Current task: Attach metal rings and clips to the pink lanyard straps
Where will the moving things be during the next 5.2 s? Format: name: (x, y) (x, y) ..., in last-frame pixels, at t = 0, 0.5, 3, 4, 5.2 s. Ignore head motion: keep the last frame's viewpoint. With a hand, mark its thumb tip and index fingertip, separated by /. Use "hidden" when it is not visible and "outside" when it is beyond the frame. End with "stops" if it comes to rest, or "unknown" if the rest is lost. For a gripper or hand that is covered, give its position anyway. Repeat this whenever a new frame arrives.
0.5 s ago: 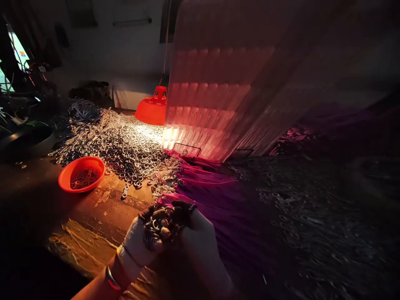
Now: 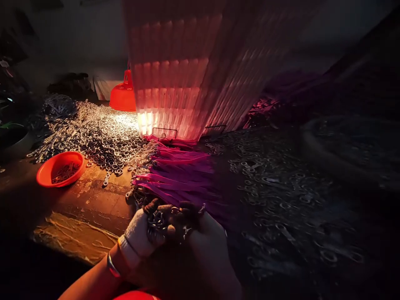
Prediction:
bunch of metal rings: (156, 225) (190, 254) (166, 235) (173, 229) hidden
left hand: (160, 202)/(172, 207) (202, 231)/(199, 236) (176, 213)/(181, 220) (182, 213)/(187, 209) (203, 247)/(200, 259)
right hand: (181, 222)/(177, 207) (208, 236)/(204, 223) (188, 240)/(181, 233) (201, 193)/(198, 190) (206, 253)/(196, 250)

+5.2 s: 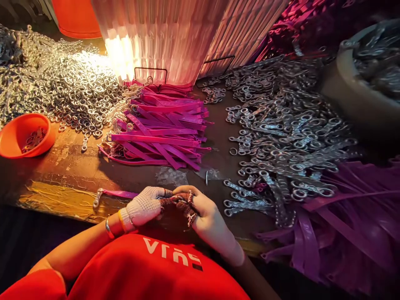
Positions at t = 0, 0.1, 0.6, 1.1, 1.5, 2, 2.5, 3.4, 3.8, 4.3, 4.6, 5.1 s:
bunch of metal rings: hidden hidden hidden hidden hidden (155, 193) (168, 205) (134, 184) (163, 194) (159, 198) (156, 201) (151, 205)
pink lanyard strap: (125, 195) (121, 199) (112, 206) (131, 205) (147, 203) (164, 202) (133, 205) (139, 200) (128, 199) stops
left hand: (179, 200)/(178, 207) (179, 192)/(174, 202) (176, 188)/(170, 198) (187, 192)/(180, 201) (182, 197)/(178, 206) (173, 178)/(172, 182) (174, 204)/(184, 204) (152, 173)/(151, 174) (175, 178)/(178, 180) unknown
right hand: (182, 204)/(173, 203) (187, 201)/(175, 194) (190, 201)/(180, 198) (191, 205)/(184, 188) (188, 207)/(185, 208) (192, 212)/(191, 217) (192, 214)/(186, 203) (201, 210)/(199, 204) (239, 212)/(225, 204) (185, 199)/(169, 185) (179, 201)/(165, 189) (178, 182)/(183, 174)

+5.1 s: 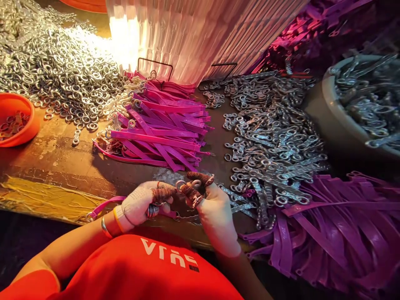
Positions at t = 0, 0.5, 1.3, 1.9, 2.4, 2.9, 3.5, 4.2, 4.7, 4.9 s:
bunch of metal rings: (152, 210) (158, 209) hidden hidden hidden hidden (162, 197) (158, 214) (152, 217) hidden
pink lanyard strap: hidden hidden hidden hidden (124, 175) (127, 184) stops
left hand: (174, 192)/(176, 196) (174, 185)/(171, 193) (162, 198)/(161, 200) (155, 169)/(161, 161) (170, 189)/(165, 197) (177, 200)/(169, 208) (179, 197)/(177, 199) (176, 200)/(180, 197) (170, 204)/(177, 209) (177, 208)/(170, 214)
right hand: (181, 186)/(185, 177) (178, 191)/(176, 180) (179, 207)/(179, 208) (184, 194)/(174, 187) (182, 204)/(169, 190) (181, 209)/(174, 195) (202, 211)/(199, 206) (218, 194)/(209, 183) (185, 211)/(174, 199) (182, 212)/(172, 194)

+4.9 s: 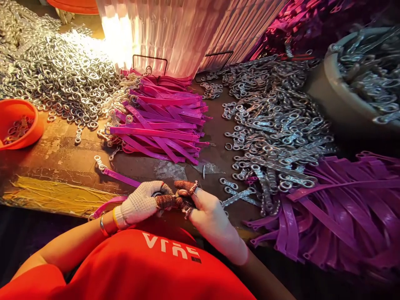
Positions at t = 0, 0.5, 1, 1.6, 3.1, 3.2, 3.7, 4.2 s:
bunch of metal rings: hidden hidden hidden hidden hidden (143, 187) (162, 198) hidden
left hand: (177, 196)/(170, 203) (179, 186)/(174, 195) (186, 139)/(193, 136) (186, 175)/(179, 181) unknown
right hand: (183, 201)/(172, 185) (181, 201)/(176, 204) (200, 192)/(190, 189) (194, 193)/(184, 189) (220, 202)/(212, 196) (239, 206)/(226, 200) (230, 192)/(215, 176) (182, 198)/(171, 191)

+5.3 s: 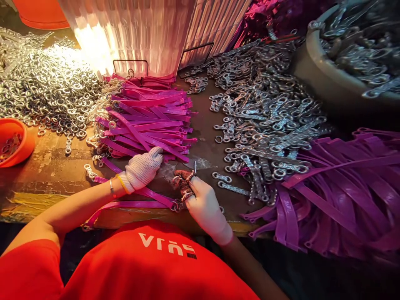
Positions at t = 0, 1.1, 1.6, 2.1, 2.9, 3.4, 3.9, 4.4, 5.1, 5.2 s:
pink lanyard strap: (141, 143) (142, 165) (139, 191) (116, 180) stops
pink lanyard strap: hidden hidden hidden hidden hidden hidden (134, 152) (122, 163) (121, 174) (122, 174)
left hand: (158, 162)/(161, 159) (158, 197)/(160, 202) (106, 180)/(111, 179) (147, 181)/(157, 193) (163, 202)/(153, 214) (167, 185)/(160, 197) (162, 161)/(168, 154) (164, 177)/(160, 186) (153, 197)/(155, 203) (153, 198)/(154, 206)
right hand: (183, 185)/(171, 176) (176, 201)/(174, 198) (187, 205)/(188, 200) unknown

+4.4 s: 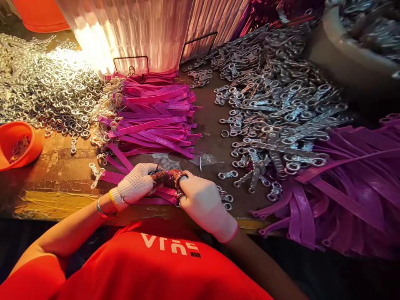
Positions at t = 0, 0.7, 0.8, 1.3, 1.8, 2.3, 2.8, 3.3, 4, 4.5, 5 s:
bunch of metal rings: hidden hidden hidden hidden (146, 194) (151, 200) hidden hidden hidden hidden hidden
pink lanyard strap: (125, 161) (124, 172) (125, 172) (138, 192) (115, 187) stops
pink lanyard strap: hidden hidden hidden hidden hidden hidden hidden (153, 143) (146, 156) (140, 160) (142, 159)
left hand: (168, 173)/(164, 183) (157, 194)/(159, 200) (157, 195)/(158, 203) (100, 176)/(108, 173) (159, 175)/(169, 183) (172, 196)/(167, 202) (176, 187)/(169, 195) (187, 154)/(188, 150) (166, 180)/(167, 184) (159, 193)/(160, 193) (162, 189)/(160, 194)
right hand: (185, 188)/(180, 190) (175, 197)/(175, 194) (172, 200)/(172, 197) (198, 202)/(199, 198) (263, 151)/(261, 156) (174, 196)/(163, 189) (181, 203)/(180, 200) (211, 183)/(203, 172) (186, 195)/(176, 191) (181, 197)/(176, 198) (177, 195)/(173, 187)

